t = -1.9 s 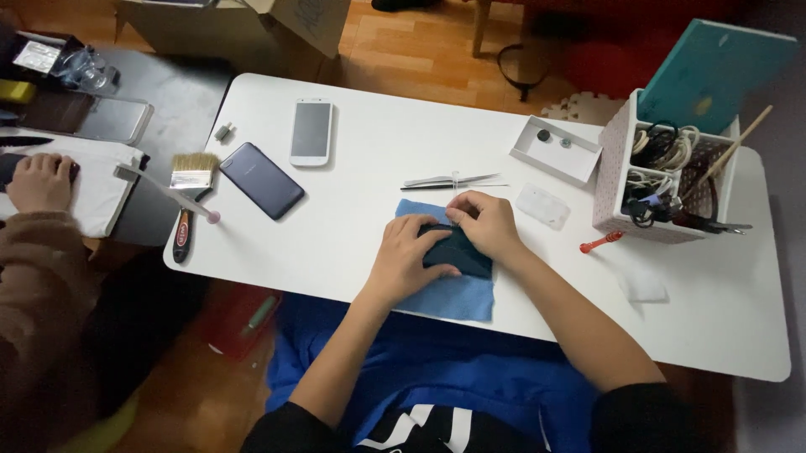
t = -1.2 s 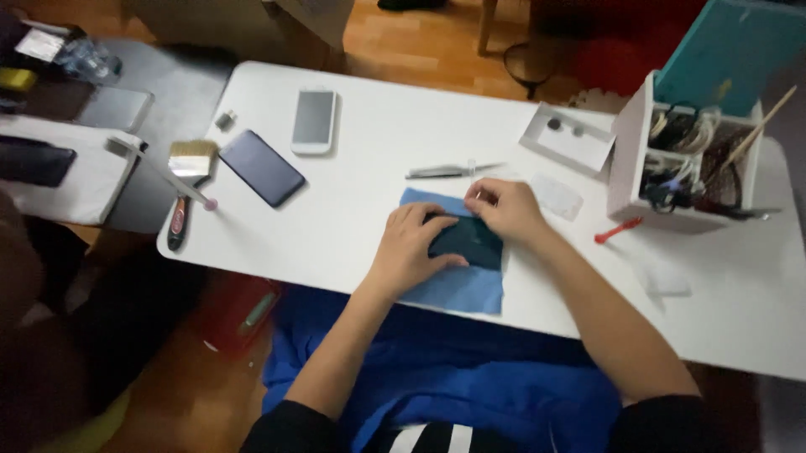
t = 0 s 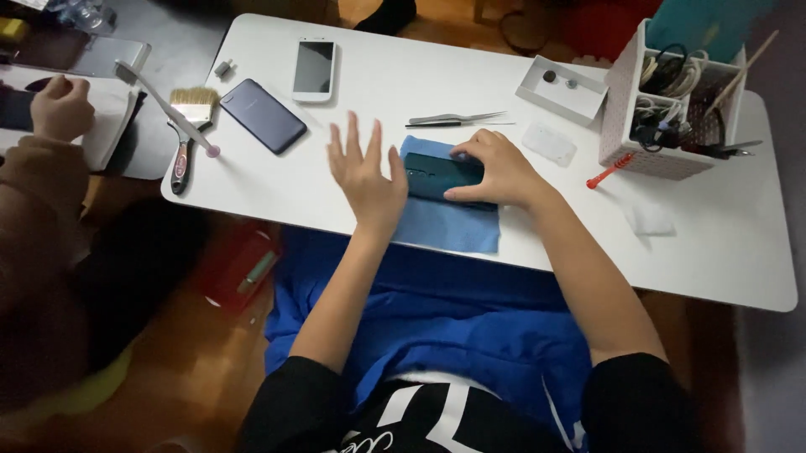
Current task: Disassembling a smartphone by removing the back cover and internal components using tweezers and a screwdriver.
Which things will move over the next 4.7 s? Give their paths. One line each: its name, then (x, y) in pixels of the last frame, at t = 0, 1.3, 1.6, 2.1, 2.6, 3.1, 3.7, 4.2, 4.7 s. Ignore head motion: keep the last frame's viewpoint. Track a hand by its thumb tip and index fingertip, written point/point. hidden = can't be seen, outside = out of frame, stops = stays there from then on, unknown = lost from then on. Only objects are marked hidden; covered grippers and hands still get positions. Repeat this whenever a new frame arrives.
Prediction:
dark teal phone back cover: (446, 179) (458, 158) (452, 148) (457, 114) (437, 114) (364, 95) (439, 182) (467, 146) (477, 143)
red plastic basket: (239, 266) (239, 266) (239, 266) (239, 266) (239, 266) (239, 266) (239, 266) (240, 259) (239, 282)
mint green round brush with golden head: (258, 271) (258, 271) (258, 271) (258, 271) (258, 271) (258, 271) (258, 271) (264, 265) (228, 302)
left hand: (390, 149)/(378, 121) (427, 159)/(433, 148) (398, 145)/(401, 145) (405, 146)/(395, 125) (407, 147)/(417, 147) (379, 140)/(377, 134) (411, 214)/(405, 193) (267, 286)/(250, 279) (244, 338)/(245, 300)
right hand: (445, 200)/(453, 156) (477, 176)/(470, 143) (485, 158)/(478, 145) (498, 126)/(500, 130) (481, 132)/(472, 131) (448, 150)/(446, 132) (425, 206)/(414, 172) (458, 160)/(460, 136) (458, 150)/(471, 130)

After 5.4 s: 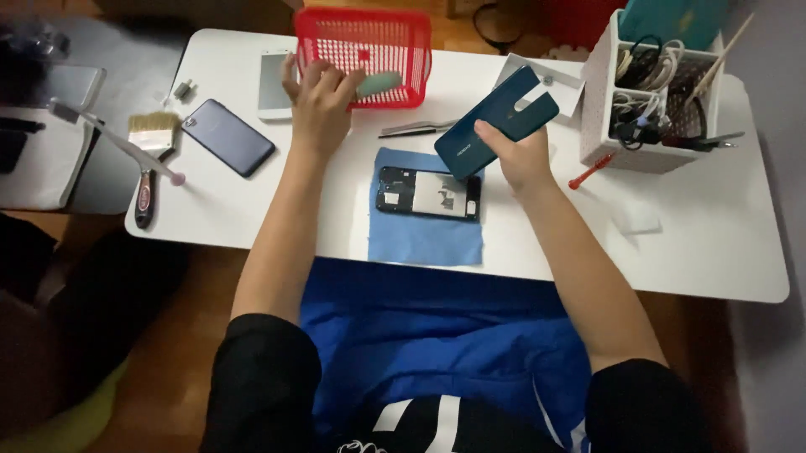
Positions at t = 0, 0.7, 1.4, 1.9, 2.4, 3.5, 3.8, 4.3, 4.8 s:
dark teal phone back cover: (496, 123) (481, 84) (343, 35) stops
mint green round brush with golden head: (377, 83) (375, 77) (378, 66) (380, 58) outside outside outside (431, 405) (330, 128)
left hand: (361, 85)/(356, 72) (361, 92)/(336, 74) (322, 67)/(305, 41) (343, 70)/(336, 49) (356, 89)/(351, 76) outside/(470, 408) outside/(429, 441) (428, 413)/(426, 403) (334, 155)/(326, 121)
right hand: (478, 122)/(491, 108) (478, 84)/(506, 64) (336, 42)/outside (373, 68)/(379, 49) (458, 34)/(470, 10) (499, 365)/(493, 344) (449, 229)/(478, 152) (435, 221)/(415, 166) (441, 172)/(435, 155)

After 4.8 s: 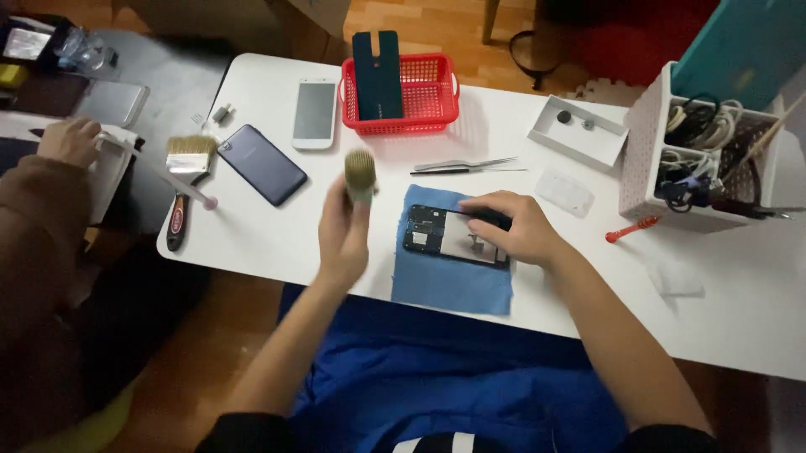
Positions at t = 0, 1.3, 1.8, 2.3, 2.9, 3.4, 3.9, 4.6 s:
mint green round brush with golden head: (360, 179) (367, 131) (367, 134) stops
left hand: (361, 203)/(357, 170) (384, 152)/(372, 138) (381, 152)/(373, 139) (390, 155)/(372, 136) (373, 153)/(373, 137) (376, 166)/(372, 142) (370, 164)/(369, 140) (368, 166)/(369, 141)

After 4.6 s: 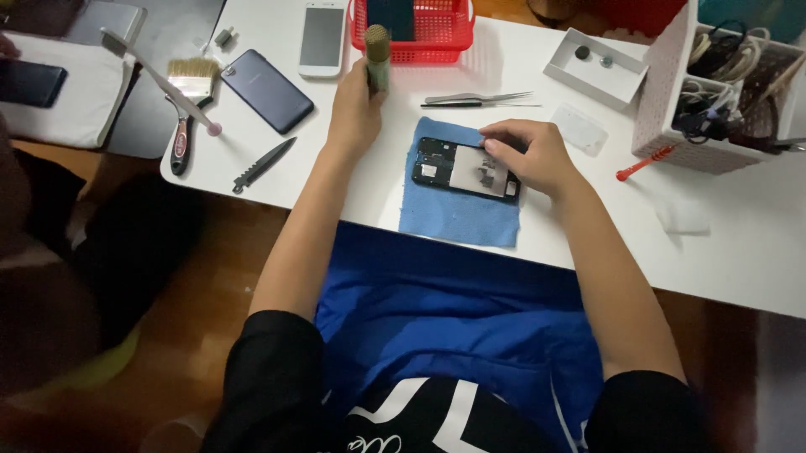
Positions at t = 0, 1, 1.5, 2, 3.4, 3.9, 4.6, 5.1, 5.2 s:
black plastic pry tool: (264, 164) (274, 194) (441, 185) (493, 157) (485, 172) (486, 160) (486, 171) (540, 166) (539, 173)
left hand: (379, 93)/(380, 65) (275, 205)/(276, 199) (445, 204)/(430, 185) (487, 216)/(482, 185) (474, 208)/(474, 191) (475, 209)/(474, 192) (475, 208)/(474, 192) (471, 229)/(457, 241) (470, 235)/(459, 248)
right hand: (490, 144)/(480, 136) (485, 142)/(482, 133) (451, 188)/(443, 176) (493, 155)/(487, 144) (482, 164)/(476, 161) (482, 158)/(476, 153) (483, 169)/(476, 166) (534, 163)/(524, 151) (538, 179)/(529, 150)

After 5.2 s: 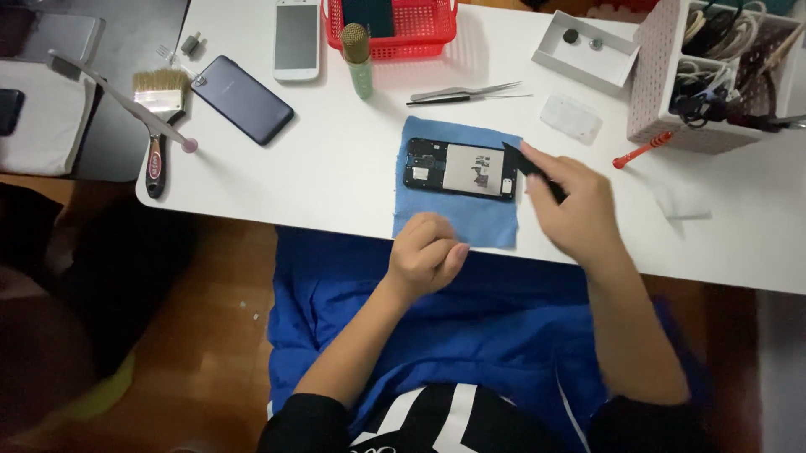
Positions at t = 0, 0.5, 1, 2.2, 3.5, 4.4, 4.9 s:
black plastic pry tool: (534, 171) (407, 208) (258, 185) (264, 164) hidden hidden hidden
small red screwdriver: (644, 150) (644, 150) (644, 150) (651, 143) (571, 91) (551, 102) (545, 103)
left hand: (467, 242)/(457, 255) (387, 228)/(389, 224) (237, 201)/(238, 202) (453, 188)/(442, 149) (490, 169)/(492, 135) (500, 163)/(487, 131) (500, 161)/(488, 131)
right hand: (533, 177)/(522, 148) (488, 216)/(490, 182) (556, 203)/(555, 179) (632, 152)/(681, 142) (565, 83)/(554, 89) (543, 97)/(542, 100) (533, 102)/(540, 88)

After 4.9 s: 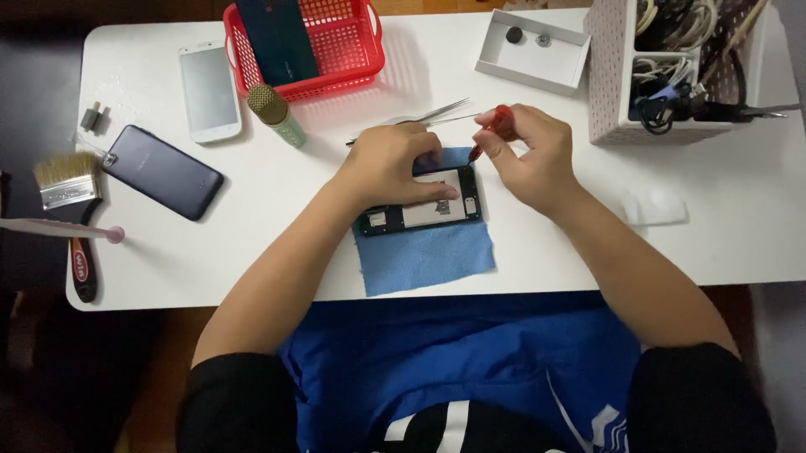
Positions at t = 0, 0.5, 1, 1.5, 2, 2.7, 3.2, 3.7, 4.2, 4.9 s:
right hand: (477, 131)/(483, 113) (464, 145)/(468, 107) (465, 142)/(463, 115) (465, 144)/(462, 117) (470, 139)/(463, 112) (468, 144)/(469, 117) (468, 148)/(472, 114) (489, 131)/(483, 99) (490, 127)/(482, 99) (472, 143)/(479, 115)

